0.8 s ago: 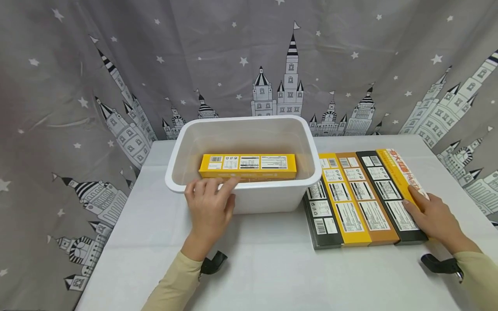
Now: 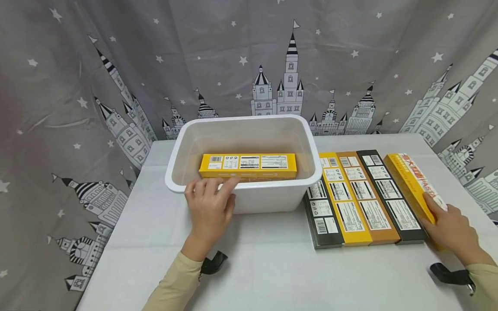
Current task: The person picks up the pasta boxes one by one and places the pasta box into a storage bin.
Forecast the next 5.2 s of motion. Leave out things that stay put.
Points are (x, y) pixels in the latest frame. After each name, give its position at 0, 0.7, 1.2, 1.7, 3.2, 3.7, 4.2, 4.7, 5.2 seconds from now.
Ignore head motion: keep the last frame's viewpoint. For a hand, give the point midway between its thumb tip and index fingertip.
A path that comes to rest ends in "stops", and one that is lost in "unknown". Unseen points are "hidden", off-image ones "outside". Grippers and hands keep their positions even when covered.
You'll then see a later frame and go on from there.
yellow pasta box with white front label: (418, 193) (419, 193) (418, 192) (419, 161) (294, 113) (263, 128) (251, 139) (244, 146) (242, 147)
right hand: (416, 207) (417, 205) (416, 204) (414, 177) (304, 124) (271, 136) (253, 145) (239, 154) (238, 155)

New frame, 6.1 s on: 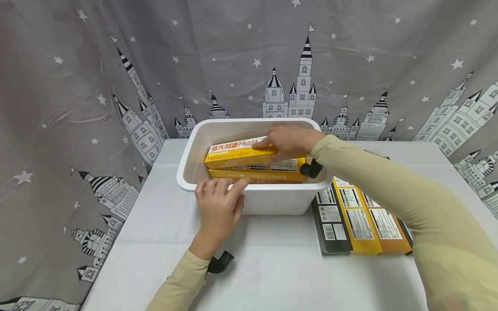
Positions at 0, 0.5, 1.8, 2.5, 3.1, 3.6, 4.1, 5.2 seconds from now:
black pasta box: (407, 232) (407, 232) (407, 232) (407, 232) (407, 232) (404, 203) (405, 203) (414, 203)
right hand: (251, 157) (261, 153) (377, 149) (400, 182) (392, 196) (385, 201) (392, 202) (405, 207)

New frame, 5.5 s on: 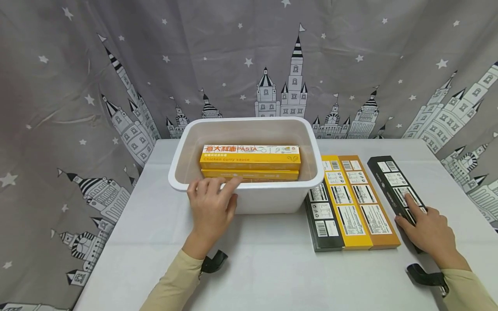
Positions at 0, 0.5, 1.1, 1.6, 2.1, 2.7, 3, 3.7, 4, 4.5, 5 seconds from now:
black pasta box: (402, 199) (402, 198) (408, 163) (384, 134) (343, 117) (287, 124) (267, 130) (250, 142) (247, 144) stops
right hand: (394, 204) (396, 202) (400, 166) (377, 136) (338, 123) (287, 128) (267, 134) (247, 146) (244, 149) (245, 150) (248, 150)

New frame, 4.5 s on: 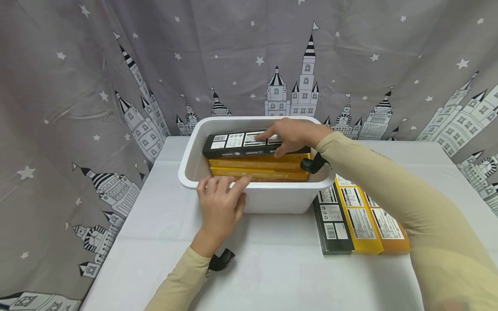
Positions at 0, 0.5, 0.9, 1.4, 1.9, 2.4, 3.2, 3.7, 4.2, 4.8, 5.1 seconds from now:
orange-brown pasta box: (382, 213) (382, 213) (382, 213) (382, 213) (382, 213) (382, 213) (382, 213) (382, 213) (388, 205) (401, 208) (403, 208)
right hand: (255, 149) (258, 150) (262, 146) (269, 141) (314, 128) (365, 144) (375, 188) (363, 202) (362, 203) (382, 211) (388, 213)

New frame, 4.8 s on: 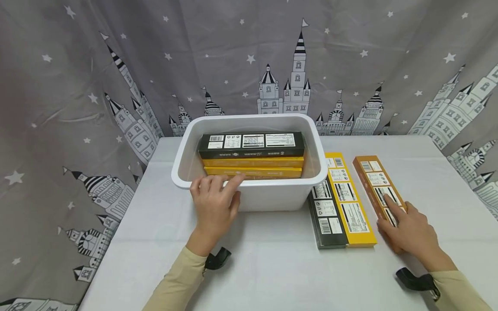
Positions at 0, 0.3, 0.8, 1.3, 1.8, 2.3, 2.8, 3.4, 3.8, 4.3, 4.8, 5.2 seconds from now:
orange-brown pasta box: (385, 200) (388, 200) (388, 201) (388, 200) (389, 200) (388, 200) (388, 182) (378, 128) (336, 110) (288, 114) (258, 128) (248, 133)
right hand: (374, 206) (381, 207) (379, 207) (378, 208) (379, 206) (379, 205) (382, 185) (374, 135) (334, 117) (286, 117) (257, 132) (246, 139)

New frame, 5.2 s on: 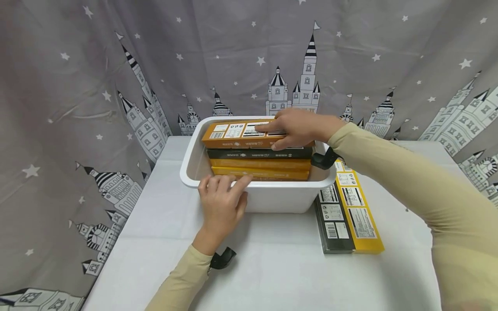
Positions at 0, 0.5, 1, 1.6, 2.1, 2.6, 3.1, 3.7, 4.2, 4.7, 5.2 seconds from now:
right hand: (255, 140) (253, 140) (256, 138) (257, 138) (259, 140) (298, 116) (361, 133) (366, 173) (343, 194) (333, 197) (337, 200)

